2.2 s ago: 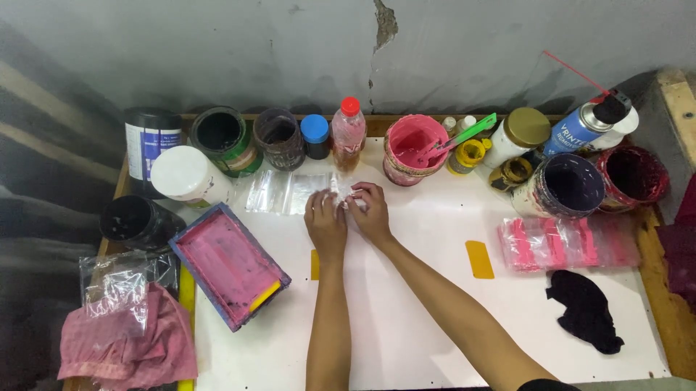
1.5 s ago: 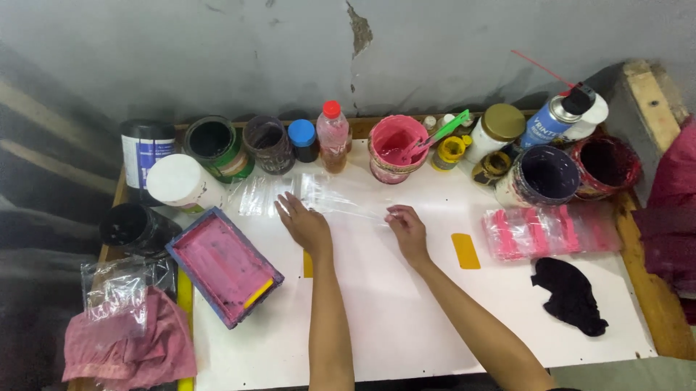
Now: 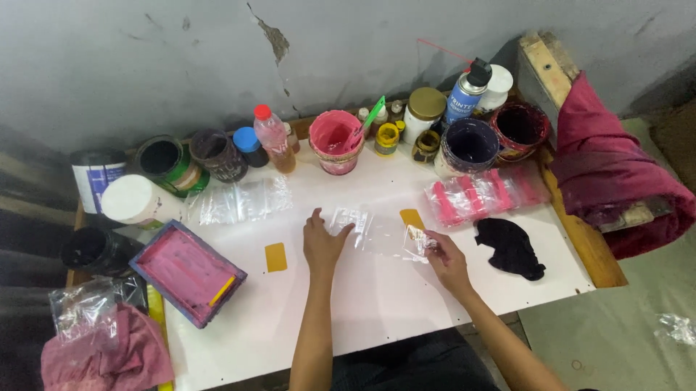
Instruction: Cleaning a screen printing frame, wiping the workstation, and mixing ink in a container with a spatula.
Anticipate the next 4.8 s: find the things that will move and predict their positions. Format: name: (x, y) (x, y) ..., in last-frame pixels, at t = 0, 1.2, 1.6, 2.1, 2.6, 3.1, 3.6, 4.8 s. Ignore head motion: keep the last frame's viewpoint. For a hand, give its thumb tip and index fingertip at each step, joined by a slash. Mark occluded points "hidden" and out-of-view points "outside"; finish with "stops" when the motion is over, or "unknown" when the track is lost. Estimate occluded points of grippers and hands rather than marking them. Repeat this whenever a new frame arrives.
clear plastic strip: (381, 235) (366, 255) (354, 249) (349, 228) stops
black cloth rag: (510, 247) (510, 247) (510, 247) (510, 247) (508, 243) (382, 280) (364, 268) (369, 264)
left hand: (353, 226)/(320, 211) (300, 276)/(313, 250) (301, 259)/(300, 256) (303, 237)/(279, 226) (333, 245)/(313, 228) (364, 271)/(358, 243) (367, 275)/(371, 257) (368, 276)/(371, 252)
right hand: (428, 252)/(428, 231) (426, 248)/(424, 239) (420, 231)/(415, 227) (401, 218)/(413, 199) (491, 236)/(508, 234) (382, 265)/(383, 263) (363, 253)/(366, 255) (366, 242)/(368, 246)

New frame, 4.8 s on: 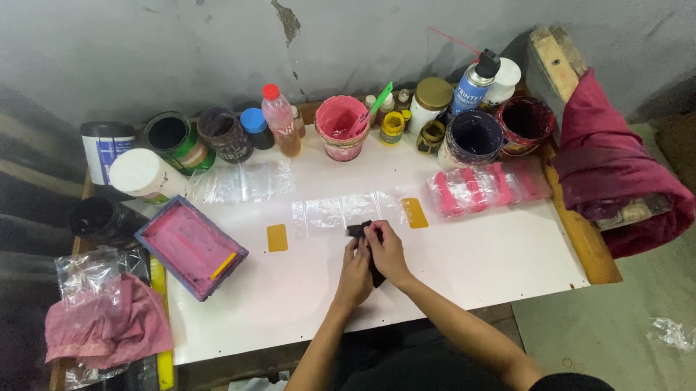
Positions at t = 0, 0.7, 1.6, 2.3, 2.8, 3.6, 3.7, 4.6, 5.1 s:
clear plastic strip: (348, 212) (348, 212) (348, 212) (349, 210) (353, 212) (359, 203) stops
black cloth rag: (369, 250) (366, 248) (466, 248) (473, 250) stops
left hand: (367, 261)/(371, 238) (366, 258)/(372, 239) (311, 227)/(311, 215) (299, 211)/(288, 211) (300, 215)/(296, 214) (308, 210)/(310, 200) (307, 209)/(309, 199) (305, 214)/(304, 196) (304, 215)/(303, 195)
right hand: (367, 227)/(369, 232) (357, 245)/(361, 249) (447, 222)/(457, 220) (397, 200)/(398, 193) (402, 202)/(405, 195) (412, 196)/(404, 182) (412, 199)/(404, 181) (406, 202)/(402, 182) (406, 203)/(405, 182)

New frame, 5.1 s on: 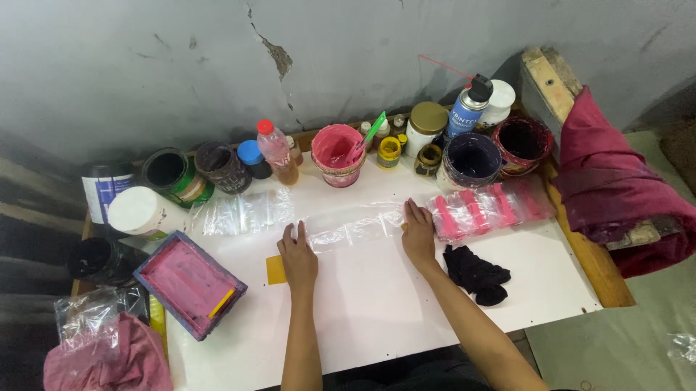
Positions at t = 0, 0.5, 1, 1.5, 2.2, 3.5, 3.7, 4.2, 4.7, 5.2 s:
left hand: (303, 243)/(301, 223) (302, 240)/(298, 224) (302, 242)/(303, 229) (301, 243)/(302, 230) (298, 241)/(299, 232) (333, 232)/(326, 222) (343, 230)/(335, 221) (315, 233)/(301, 226) (312, 231)/(302, 220) (301, 228)/(291, 219)
right hand: (407, 226)/(405, 205) (391, 220)/(396, 206) (390, 219)/(398, 202) (392, 218)/(400, 204) (389, 230)/(398, 215) stops

